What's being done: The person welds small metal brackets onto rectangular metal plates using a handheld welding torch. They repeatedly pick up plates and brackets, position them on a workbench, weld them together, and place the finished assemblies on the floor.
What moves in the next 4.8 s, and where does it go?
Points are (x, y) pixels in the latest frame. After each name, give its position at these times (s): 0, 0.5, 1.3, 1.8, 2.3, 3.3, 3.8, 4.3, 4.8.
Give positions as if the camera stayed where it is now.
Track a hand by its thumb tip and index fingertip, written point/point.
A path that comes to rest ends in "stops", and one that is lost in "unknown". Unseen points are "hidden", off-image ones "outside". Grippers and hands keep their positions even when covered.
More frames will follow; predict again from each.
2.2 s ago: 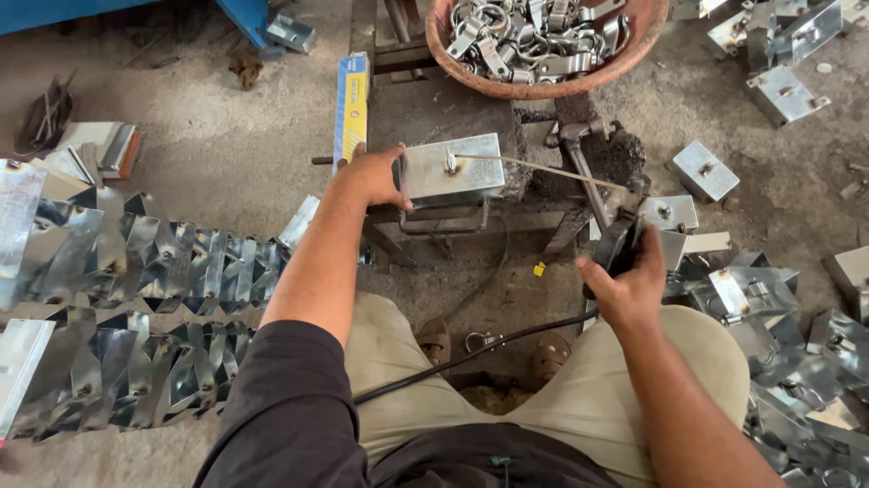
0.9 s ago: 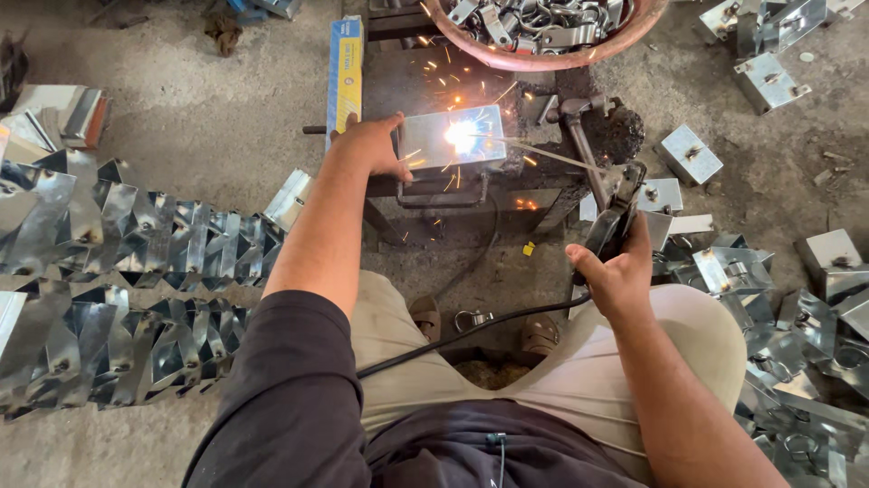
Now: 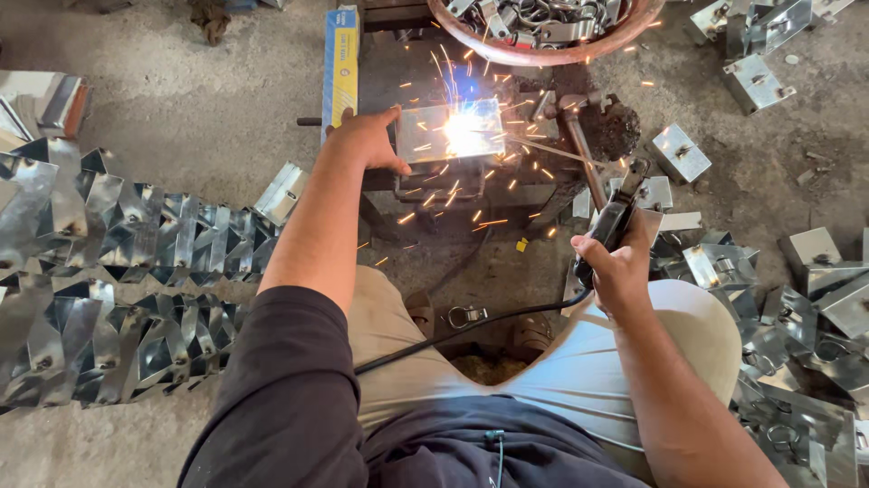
black welding electrode holder with rod: (611, 224) (597, 219) (398, 301) (385, 304) (389, 297) (414, 287) (780, 296) (755, 351) (758, 359)
rectangular folded metal plate: (449, 133) (446, 135) (418, 145) (418, 145) (418, 145) (418, 145) (438, 133) (425, 85) outside
left hand: (405, 179)/(396, 106) (411, 187)/(389, 112) (512, 294)/(517, 271) (509, 293)/(513, 270) (508, 292)/(512, 267) (501, 283)/(500, 255) (442, 170)/(410, 131) (417, 149)/(404, 113) outside
right hand: (581, 240)/(603, 217) (633, 211)/(635, 201) (446, 312)/(447, 271) (435, 310)/(438, 272) (444, 302)/(446, 264) (454, 296)/(462, 258) outside/(837, 281) (741, 352)/(719, 349) (743, 364)/(735, 359)

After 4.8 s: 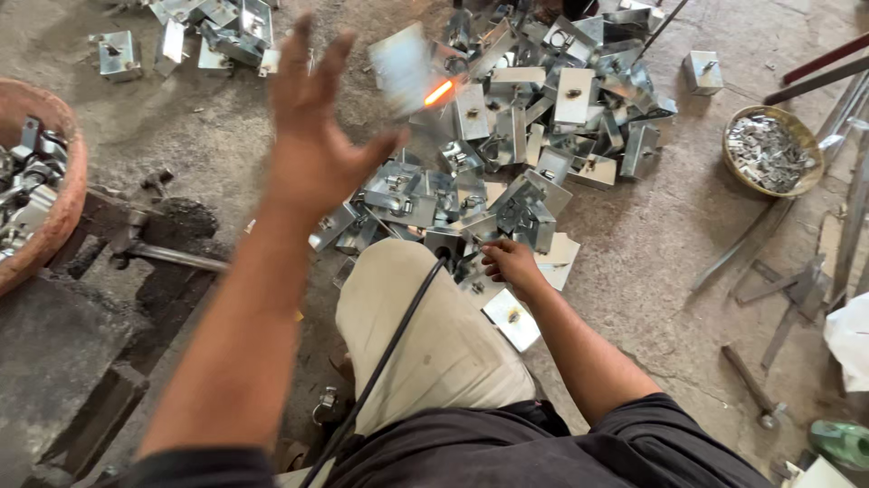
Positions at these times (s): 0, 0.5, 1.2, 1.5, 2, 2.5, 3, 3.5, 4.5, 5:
rectangular folded metal plate: (418, 79) (546, 94) hidden hidden hidden hidden hidden hidden hidden hidden
rectangular folded metal plate: hidden hidden outside outside outside outside (105, 444) (136, 420) (147, 428) (147, 428)
metal bracket with ring: hidden hidden hidden hidden hidden hidden hidden hidden (78, 267) (141, 390)
small flat metal tab: hidden (502, 220) (308, 319) (292, 332) (265, 353) (233, 336) (250, 329) hidden hidden hidden
left hand: (409, 139)/(347, 33) (245, 352)/(221, 315) outside outside outside outside (144, 477)/(126, 447) (167, 393)/(158, 381) (75, 278)/(78, 286) (114, 382)/(118, 380)
right hand: (486, 249)/(484, 248) (504, 219)/(501, 215) (314, 307)/(310, 301) (296, 304)/(297, 297) (250, 340)/(248, 330) (230, 334)/(220, 322) (249, 330)/(241, 321) (226, 399)/(219, 388) (200, 344)/(203, 282) (238, 364)/(214, 326)

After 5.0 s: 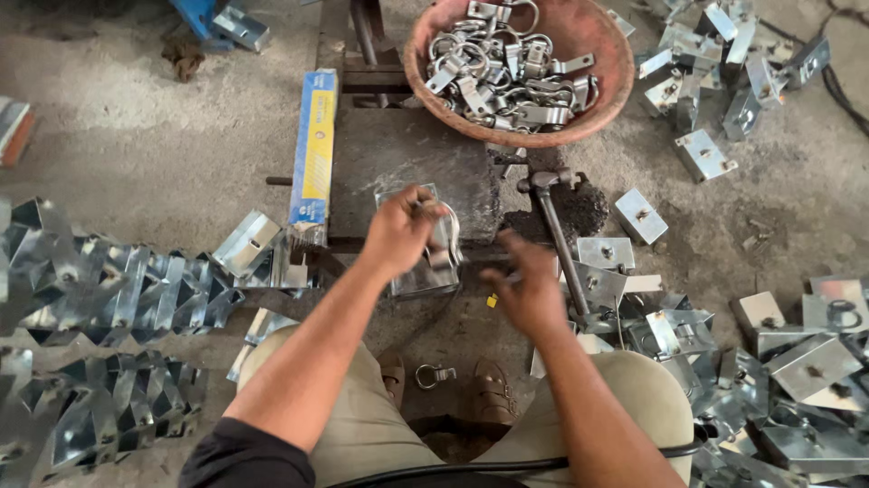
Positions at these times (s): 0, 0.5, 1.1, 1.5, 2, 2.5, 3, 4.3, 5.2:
black welding electrode holder with rod: hidden hidden hidden hidden hidden hidden hidden (602, 301) (555, 275)
rectangular folded metal plate: (420, 244) (420, 244) (420, 244) (420, 244) (420, 244) (415, 208) (405, 209) (402, 197) (402, 197)
metal bracket with ring: (443, 233) (422, 233) (420, 226) (419, 238) (420, 232) hidden hidden hidden hidden
ball-peen hammer: (557, 230) (552, 232) (530, 252) (512, 268) (472, 287) (558, 235) (545, 221) stops
left hand: (441, 213)/(440, 213) (420, 204)/(420, 197) (414, 196)/(419, 189) (419, 210)/(419, 201) (412, 210)/(404, 200) (404, 215)/(396, 216) (407, 207)/(406, 188) (400, 189)/(397, 181) (396, 183)/(394, 180)
right hand: (487, 279)/(506, 242) (554, 275)/(569, 255) (823, 379)/(785, 368) (517, 337)/(530, 314) (491, 333)/(503, 314) (580, 291)/(587, 267) (589, 287)/(601, 268) (596, 296)/(603, 288) (523, 296)/(547, 283)

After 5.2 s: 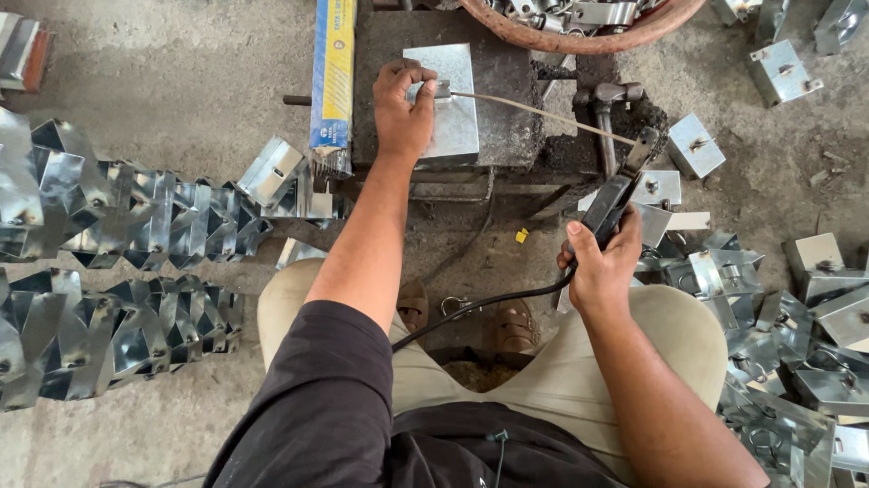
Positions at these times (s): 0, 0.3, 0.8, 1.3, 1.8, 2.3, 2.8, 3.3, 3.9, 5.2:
black welding electrode holder with rod: (611, 201) (610, 204) (608, 203) (605, 200) (609, 199) (603, 199) (603, 198) (655, 203) (664, 230) (644, 234)
rectangular folded metal plate: (443, 102) (443, 102) (443, 102) (443, 102) (443, 102) (443, 102) (443, 102) (443, 102) (439, 116) (468, 127)
left hand: (434, 86)/(432, 82) (433, 85)/(432, 82) (430, 83)/(429, 81) (429, 82)/(427, 78) (426, 84)/(424, 77) (427, 83)/(422, 79) (427, 81)/(422, 77) (408, 109)/(377, 95) (406, 141)/(404, 131) (411, 178)/(399, 96)
right hand: (573, 222)/(603, 208) (574, 224)/(602, 206) (572, 225)/(599, 205) (570, 224)/(597, 204) (573, 221)/(601, 204) (567, 221)/(593, 206) (566, 223)/(592, 201) (618, 211)/(652, 192) (652, 226)/(676, 206) (606, 233)/(653, 188)

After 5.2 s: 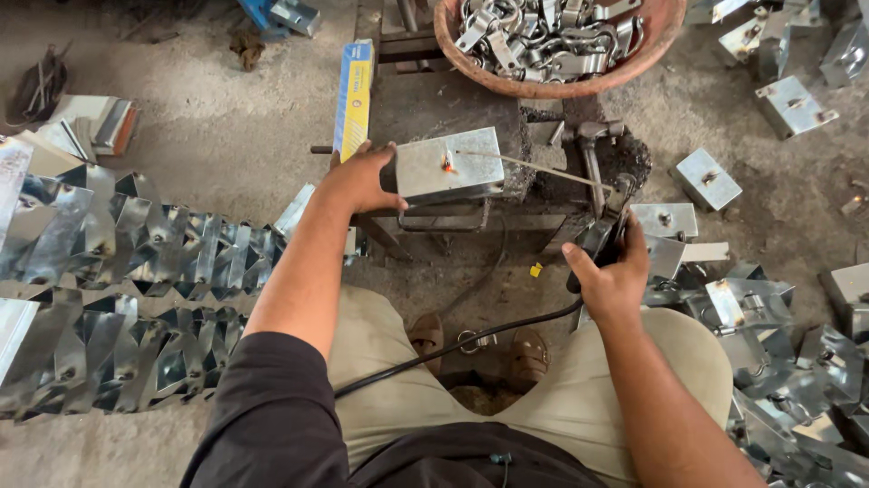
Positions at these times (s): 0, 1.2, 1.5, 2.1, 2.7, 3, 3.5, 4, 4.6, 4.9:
black welding electrode holder with rod: (604, 247) (587, 237) (584, 234) (592, 232) (486, 293) (476, 289) (472, 285) (470, 285) (470, 283) (476, 275)
left hand: (401, 211)/(390, 144) (404, 206)/(390, 139) (406, 207)/(392, 138) (409, 201)/(389, 129) (508, 317)/(512, 292) (514, 313)/(517, 287) (520, 314)/(523, 286) (520, 317)/(522, 284) (522, 317)/(524, 281) (526, 317)/(528, 278)
right hand: (568, 247)/(609, 204) (554, 245)/(585, 210) (554, 245)/(582, 213) (565, 234)/(590, 215) (441, 322)/(436, 285) (421, 316)/(409, 279) (416, 313)/(399, 275) (418, 313)/(400, 275) (417, 312)/(399, 274) (425, 308)/(419, 270)

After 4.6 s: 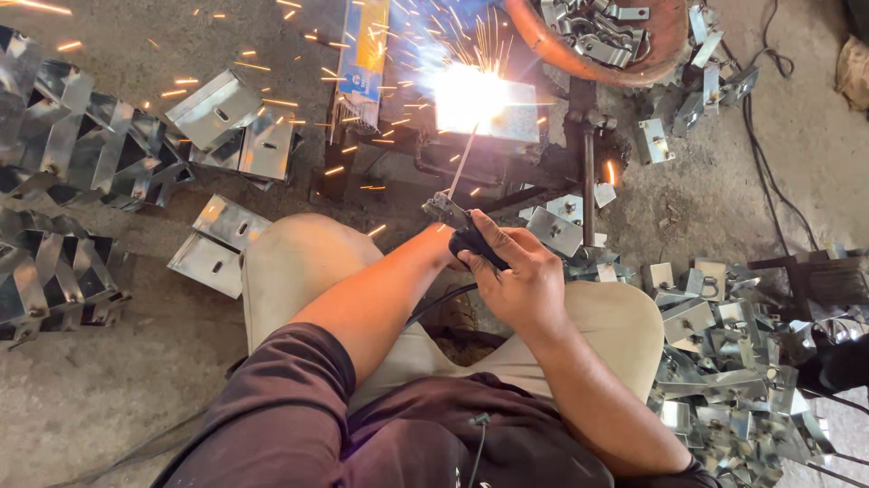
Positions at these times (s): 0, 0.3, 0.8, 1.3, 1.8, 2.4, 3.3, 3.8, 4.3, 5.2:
black welding electrode holder with rod: (470, 237) (480, 230) (711, 294) (613, 373) (611, 366) (611, 366) hidden hidden hidden hidden
rectangular folded metal plate: (486, 108) (486, 108) (487, 109) (456, 68) (695, 240) (799, 379) hidden hidden hidden hidden
rectangular folded metal plate: (209, 264) (209, 264) (209, 264) (209, 264) (209, 264) (209, 264) (209, 264) (209, 264) (176, 279) (202, 240)
small flat metal tab: hidden hidden hidden hidden hidden (666, 381) (589, 292) (572, 271) (558, 264) (546, 261)
left hand: (482, 279)/(483, 246) (489, 280)/(490, 244) (472, 154)/(462, 83) (432, 101)/(403, 109) (752, 261)/(819, 221) (502, 202)/(507, 161) (266, 293)/(248, 290) (283, 311)/(276, 293) (273, 312)/(265, 293) (226, 282)/(222, 273)
right hand: (463, 255)/(473, 209) (476, 252)/(494, 211) (765, 295)/(714, 282) (629, 374)/(608, 369) (626, 392)/(614, 397) (674, 386)/(665, 388) (609, 281)/(612, 282) (581, 274)/(587, 270) (565, 271)/(572, 262) (543, 271)/(548, 260)

